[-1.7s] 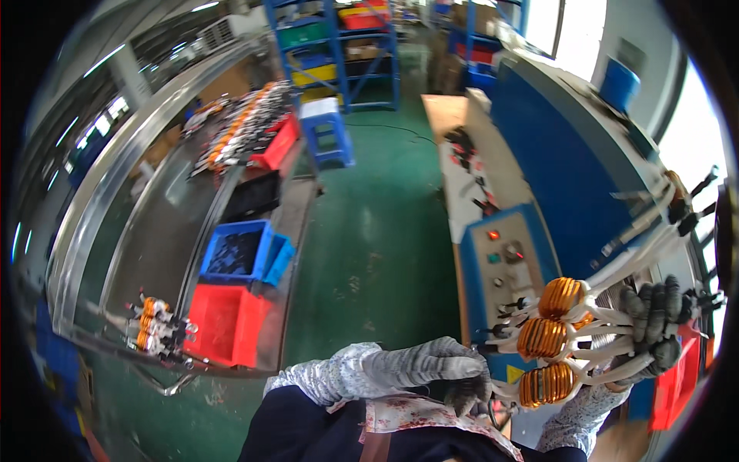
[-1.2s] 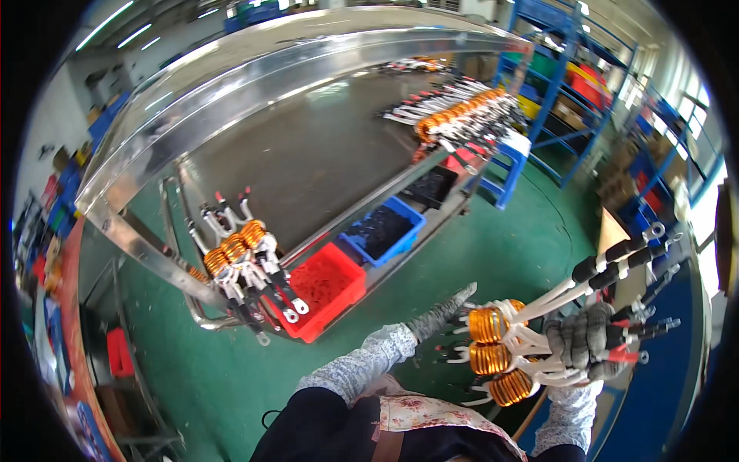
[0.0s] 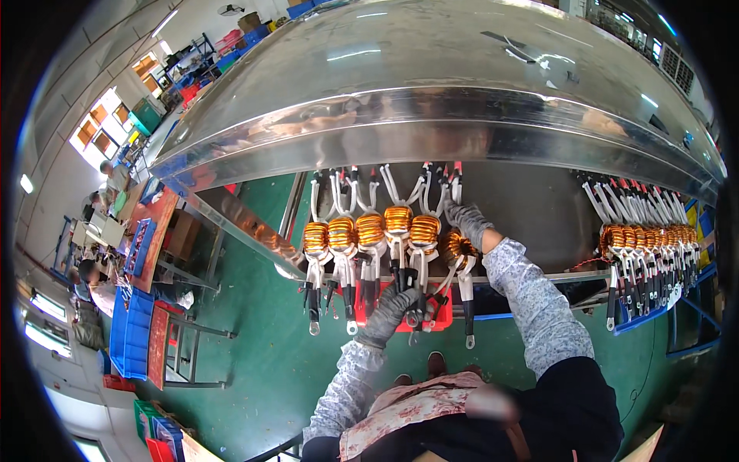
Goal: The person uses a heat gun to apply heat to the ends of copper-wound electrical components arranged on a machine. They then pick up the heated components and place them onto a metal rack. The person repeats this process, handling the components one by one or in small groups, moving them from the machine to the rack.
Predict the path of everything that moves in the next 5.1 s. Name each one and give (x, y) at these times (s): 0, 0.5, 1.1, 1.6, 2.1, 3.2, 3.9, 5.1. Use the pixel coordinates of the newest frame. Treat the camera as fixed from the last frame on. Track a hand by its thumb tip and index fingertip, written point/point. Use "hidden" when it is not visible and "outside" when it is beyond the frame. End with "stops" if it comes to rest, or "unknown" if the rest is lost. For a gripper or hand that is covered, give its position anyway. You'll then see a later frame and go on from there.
left hand: (417, 297)/(424, 289) (394, 329)/(403, 328) (393, 345)/(408, 328) (390, 379)/(411, 368) outside outside outside unknown
right hand: (446, 200)/(447, 215) (448, 206)/(442, 206) (438, 289)/(474, 250) (482, 367)/(495, 353) outside outside outside outside

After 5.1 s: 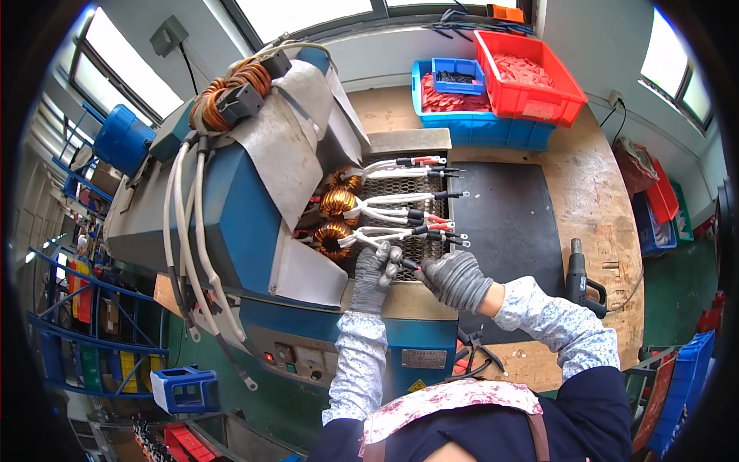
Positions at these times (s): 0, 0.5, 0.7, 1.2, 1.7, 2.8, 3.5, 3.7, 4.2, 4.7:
bunch of three copper coils with white leads: (338, 206) (350, 207) (356, 206) (361, 208) (377, 205) (390, 200) (403, 208) (461, 232) (403, 442) outside
left hand: (383, 241)/(390, 243) (397, 244)/(403, 247) (403, 244)/(408, 249) (413, 248)/(419, 248) (419, 250)/(431, 243) (338, 257)/(371, 256) (376, 256)/(400, 253) (420, 279)/(444, 269) outside outside
right hand: (426, 272)/(434, 275) (443, 266)/(433, 283) (436, 265)/(440, 289) (450, 287)/(464, 298) (491, 274)/(472, 281) (473, 192)/(471, 186) (492, 178)/(487, 129) (600, 208)/(617, 173) (553, 371)/(533, 317) outside

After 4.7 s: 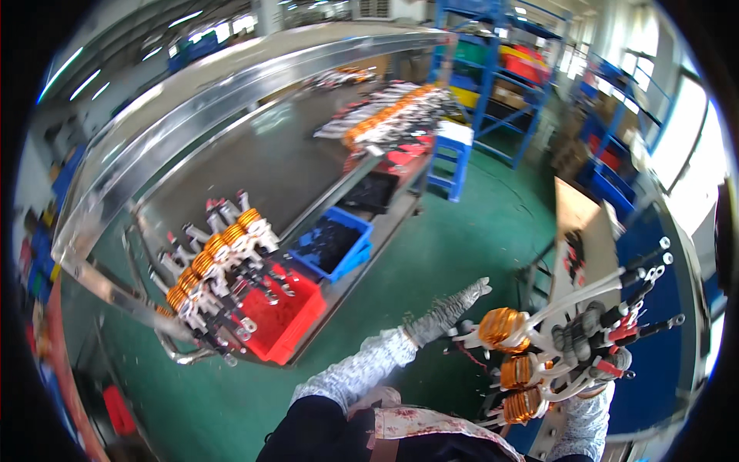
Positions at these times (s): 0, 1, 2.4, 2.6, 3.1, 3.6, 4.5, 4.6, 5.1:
bunch of three copper coils with white leads: (520, 370) (272, 199) stops
bunch of three copper coils with white leads: (363, 128) (363, 128) (363, 128) (363, 128) (363, 128) (363, 128) (349, 143) (343, 146) (338, 154)
left hand: (471, 304)/(479, 286) (300, 229)/(297, 232) (316, 249)/(314, 242) (319, 262)/(320, 257) (325, 258)/(327, 258) (372, 233)/(371, 229) (343, 152)/(331, 152) (338, 156)/(325, 156) (326, 162)/(314, 165)
right hand: (607, 336)/(588, 324) (245, 164)/(241, 167) (274, 187)/(274, 191) (286, 181)/(286, 181) (313, 207)/(304, 200) (379, 124)/(372, 114) (375, 147)/(345, 129) (369, 151)/(341, 130) (331, 142)/(331, 147)

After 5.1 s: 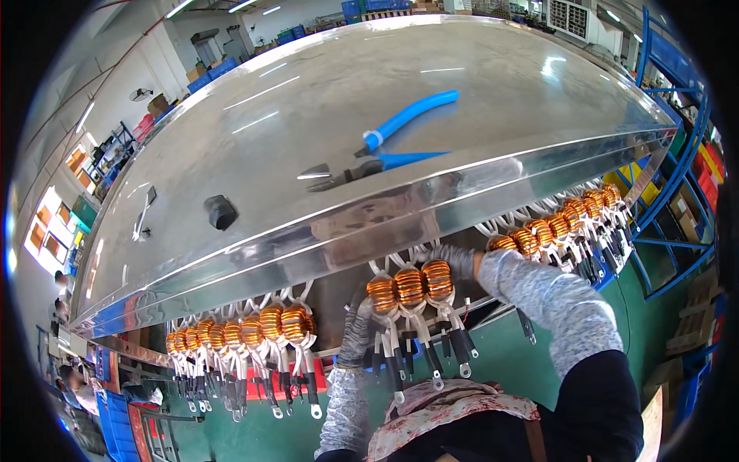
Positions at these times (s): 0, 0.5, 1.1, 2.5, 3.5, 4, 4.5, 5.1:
bunch of three copper coils with white leads: (410, 286) (436, 314) (614, 396) hidden hidden hidden hidden hidden
left hand: (375, 304)/(370, 285) (432, 341)/(402, 292) (605, 400)/(620, 355) unknown
right hand: (420, 252)/(418, 259) (454, 281)/(446, 265) (643, 392)/(643, 383) unknown

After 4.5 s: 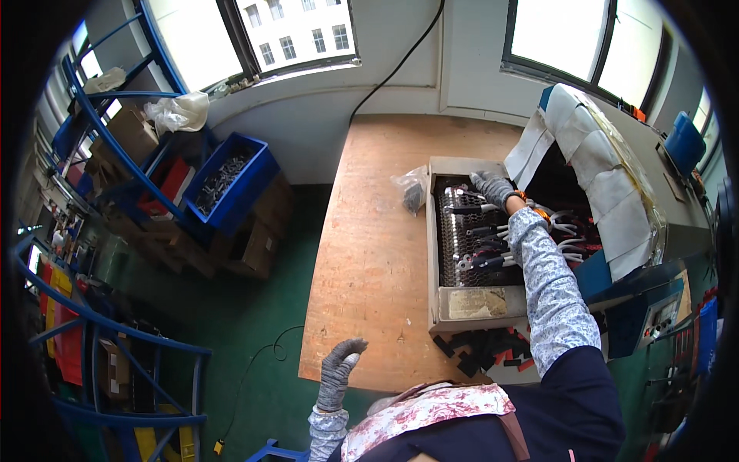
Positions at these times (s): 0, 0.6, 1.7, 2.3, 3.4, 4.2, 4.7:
left hand: (357, 356)/(359, 342) (373, 356)/(376, 341) outside unknown
right hand: (471, 177)/(477, 177) (476, 285)/(485, 287) (439, 447)/(426, 449) unknown

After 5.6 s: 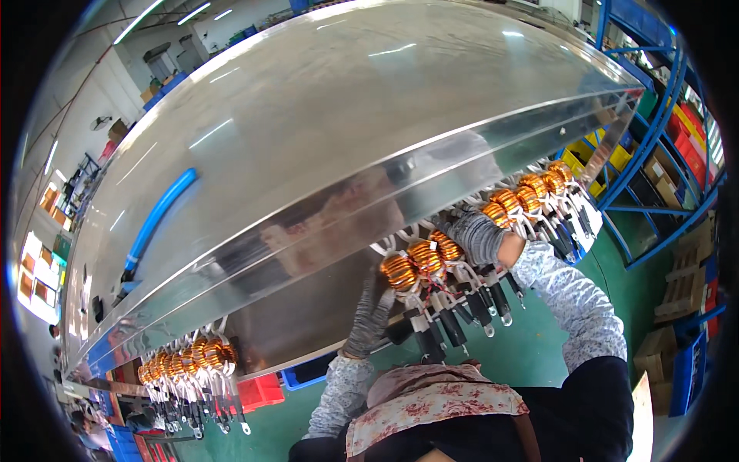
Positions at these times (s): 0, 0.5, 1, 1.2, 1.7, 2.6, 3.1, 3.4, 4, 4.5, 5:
bunch of three copper coils with white leads: (424, 256) (359, 295) (362, 302) (374, 317) (574, 386) hidden hidden hidden hidden hidden hidden
left hand: (391, 292)/(378, 267) (341, 317)/(330, 291) (346, 330)/(328, 292) (357, 336)/(336, 293) (548, 377)/(570, 338) unknown
right hand: (463, 252)/(434, 216) (399, 280)/(388, 258) (367, 267)/(363, 256) (390, 270)/(390, 258) (596, 370)/(594, 361) unknown

